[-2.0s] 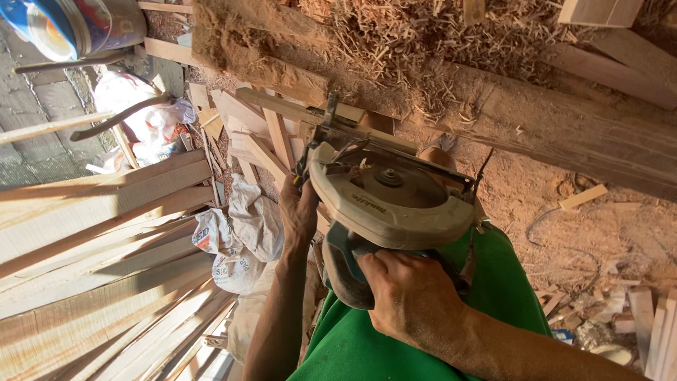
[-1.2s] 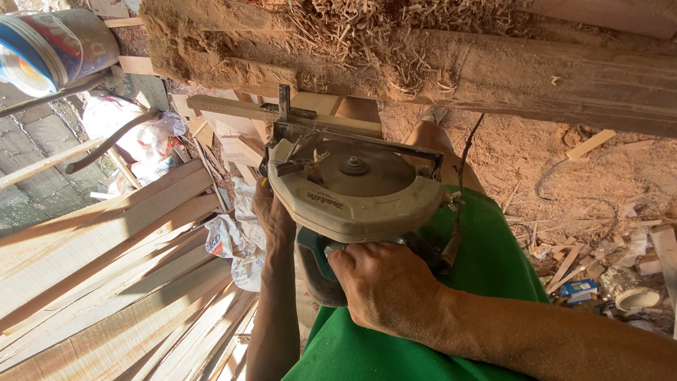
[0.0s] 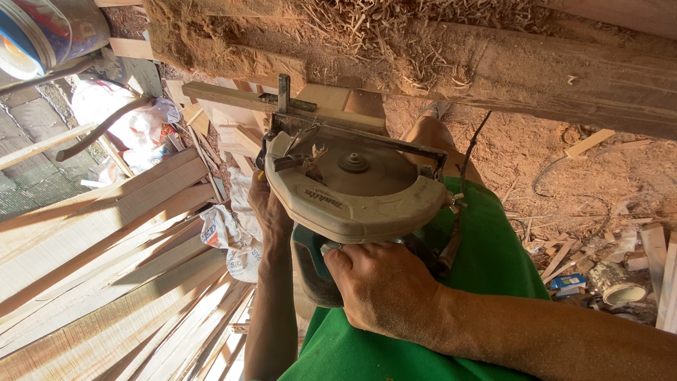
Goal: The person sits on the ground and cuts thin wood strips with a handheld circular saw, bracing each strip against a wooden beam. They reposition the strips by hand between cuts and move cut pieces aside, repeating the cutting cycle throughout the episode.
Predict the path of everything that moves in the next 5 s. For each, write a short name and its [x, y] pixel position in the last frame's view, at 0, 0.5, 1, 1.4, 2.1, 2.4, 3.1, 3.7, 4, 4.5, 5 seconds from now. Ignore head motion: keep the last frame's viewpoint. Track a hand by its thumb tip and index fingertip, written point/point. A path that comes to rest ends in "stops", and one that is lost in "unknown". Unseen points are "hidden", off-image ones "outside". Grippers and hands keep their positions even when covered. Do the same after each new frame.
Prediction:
Makita circular saw with edge guide: [347, 188] [344, 189] [340, 188] [335, 187] [328, 187] [325, 187] [319, 185] [309, 180] [294, 176] [192, 195] [316, 209]
left hand: [282, 173]/[282, 167] [278, 170]/[280, 168] [275, 170]/[276, 167] [272, 171]/[273, 167] [264, 171]/[265, 163] [262, 169]/[263, 164] [257, 168]/[260, 168] [246, 168]/[249, 166] [234, 168]/[236, 164] [122, 212]/[119, 198] [239, 205]/[238, 198]
right hand: [348, 280]/[341, 260] [346, 281]/[336, 259] [340, 283]/[333, 259] [334, 283]/[325, 259] [324, 284]/[317, 260] [319, 281]/[315, 260] [316, 280]/[310, 260] [310, 278]/[300, 257] [299, 273]/[288, 250] [237, 280]/[213, 261] [343, 318]/[326, 288]

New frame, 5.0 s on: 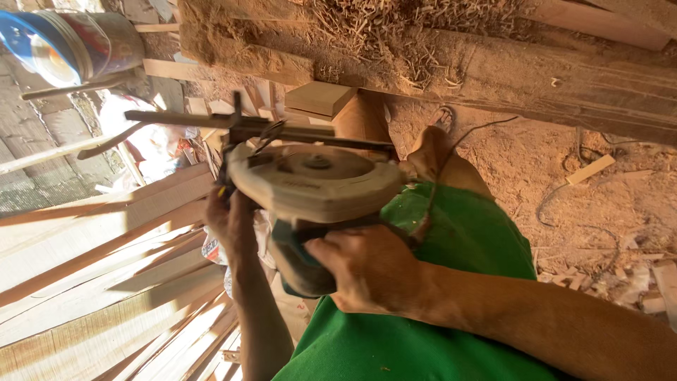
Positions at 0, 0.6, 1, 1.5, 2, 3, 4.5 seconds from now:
Makita circular saw with edge guide: [312, 188] [395, 162] [382, 161] [352, 162] [336, 161] [307, 154] [242, 170]
left hand: [240, 187]/[239, 182] [325, 149]/[325, 144] [311, 151]/[312, 148] [285, 157]/[289, 159] [274, 157]/[276, 155] [254, 152]/[253, 147] [170, 187]/[166, 179]
right hand: [329, 287]/[315, 253] [397, 243]/[390, 206] [382, 251]/[371, 205] [358, 242]/[355, 227] [339, 239]/[338, 224] [308, 230]/[309, 217] [291, 259]/[267, 234]

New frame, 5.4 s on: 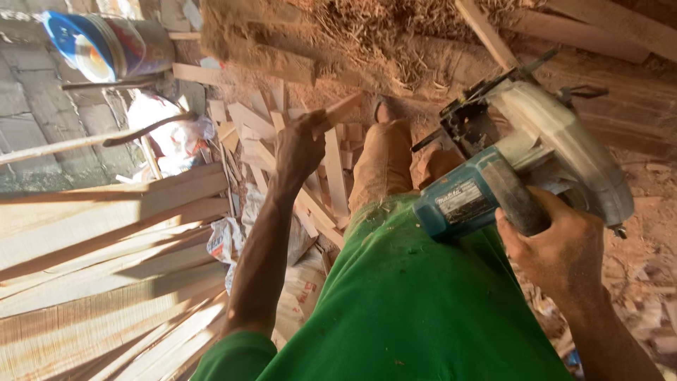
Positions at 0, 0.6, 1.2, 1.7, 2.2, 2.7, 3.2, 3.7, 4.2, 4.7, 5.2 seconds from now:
Makita circular saw with edge guide: [524, 159] [501, 159] [490, 141] [395, 149] [377, 152] [364, 158] [349, 162] [343, 163] [338, 162] [334, 161] [329, 160]
wooden board with slotted end: [338, 111] [343, 96] [333, 94] [318, 80] stops
left hand: [321, 134]/[325, 115] [320, 99]/[330, 92] [307, 98]/[316, 87] [292, 131]/[300, 126] [313, 144]/[315, 147] [300, 149]/[304, 151] [287, 155]/[290, 154] [281, 155]/[286, 153] [279, 154]/[284, 154] [276, 153]/[280, 153] [272, 152]/[277, 151]
right hand: [502, 214]/[514, 198] [477, 219]/[488, 196] [462, 207]/[471, 181] [382, 229]/[380, 187] [360, 225]/[358, 187] [350, 242]/[346, 205] [338, 231]/[335, 210] [331, 230]/[326, 207] [326, 229]/[320, 207] [317, 230]/[313, 206] [312, 231]/[308, 205]

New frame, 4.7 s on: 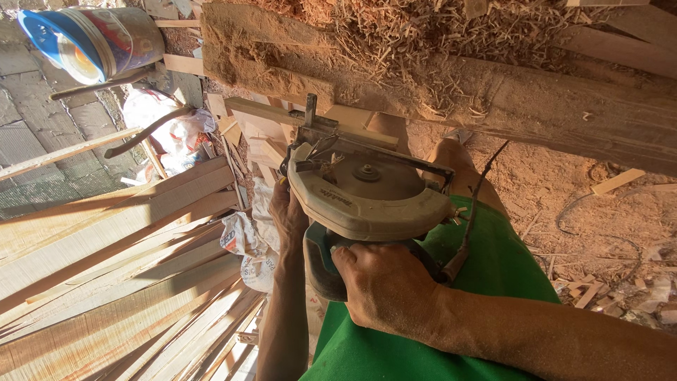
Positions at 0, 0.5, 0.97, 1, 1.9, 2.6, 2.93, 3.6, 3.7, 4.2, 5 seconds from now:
Makita circular saw with edge guide: [361, 197] [356, 197] [351, 196] [351, 196] [344, 196] [336, 194] [330, 192] [307, 182] [292, 176] [282, 217] [416, 191]
left hand: [296, 182]/[298, 178] [291, 181]/[295, 176] [289, 181]/[291, 177] [288, 180]/[291, 177] [283, 180]/[284, 176] [276, 177]/[279, 174] [272, 177]/[274, 172] [248, 171]/[250, 165] [235, 168]/[239, 167] [215, 225]/[217, 219] [343, 173]/[341, 167]
right hand: [354, 289]/[348, 264] [349, 290]/[343, 263] [344, 292]/[336, 261] [343, 293]/[335, 262] [330, 294]/[326, 260] [325, 288]/[319, 257] [322, 280]/[315, 254] [299, 273]/[295, 245] [288, 257]/[283, 238] [321, 312]/[291, 279] [417, 286]/[404, 239]

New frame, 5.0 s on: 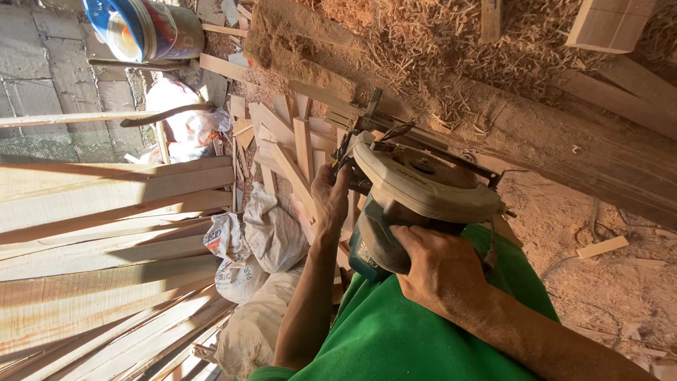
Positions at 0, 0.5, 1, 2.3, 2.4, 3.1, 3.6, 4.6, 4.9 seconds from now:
Makita circular saw with edge guide: [413, 190] [386, 192] [365, 187] [343, 181] [342, 179] [328, 174] [312, 165] [406, 190] [539, 199]
wooden board with slotted end: [341, 116] [341, 116] [341, 116] [341, 116] [341, 116] [341, 116] [341, 116] [366, 111] [372, 110]
left hand: [346, 167]/[346, 163] [322, 170]/[324, 167] [305, 168]/[306, 164] [290, 164]/[290, 161] [289, 164]/[289, 160] [277, 161]/[277, 157] [262, 151]/[266, 150] [292, 137]/[323, 137] [343, 102]/[384, 107]
right hand: [399, 276]/[395, 226] [373, 269]/[371, 245] [353, 260]/[355, 246] [330, 255]/[332, 234] [328, 253]/[331, 234] [304, 252]/[312, 221] [292, 222]/[295, 213] [395, 262]/[398, 223] [518, 245]/[537, 222]

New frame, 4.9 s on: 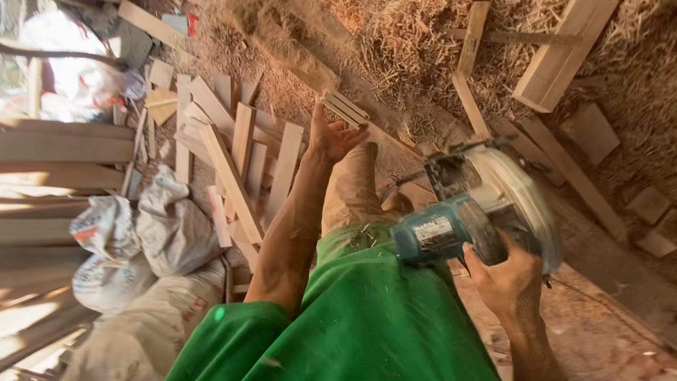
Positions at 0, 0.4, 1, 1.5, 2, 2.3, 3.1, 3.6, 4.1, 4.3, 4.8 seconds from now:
Makita circular saw with edge guide: [487, 210] [493, 221] [482, 213] [476, 211] [469, 215] [466, 217] [472, 204] [393, 187] [379, 185] [377, 186] [365, 185]
wooden board with slotted end: [345, 110] [328, 150] [274, 174] [261, 150] [323, 135] [339, 131] [338, 112] [326, 105] [326, 105] [326, 105] hidden
left hand: [317, 95]/[350, 112] [334, 160]/[335, 151] [305, 201]/[260, 162] [200, 119]/[186, 77] [351, 140]/[309, 117] [366, 131]/[326, 107] [365, 113]/[322, 95] [322, 155]/[323, 151] [318, 152]/[312, 159] [316, 154]/[311, 159] [302, 152]/[298, 160]
right hand: [467, 246]/[482, 229] [485, 252]/[496, 242] [474, 240]/[479, 228] [463, 238]/[472, 232] [447, 246]/[456, 238] [442, 250]/[451, 239] [457, 244]/[466, 234] [390, 243]/[392, 212] [367, 244]/[374, 216] [362, 248]/[371, 220] [342, 257]/[348, 218]

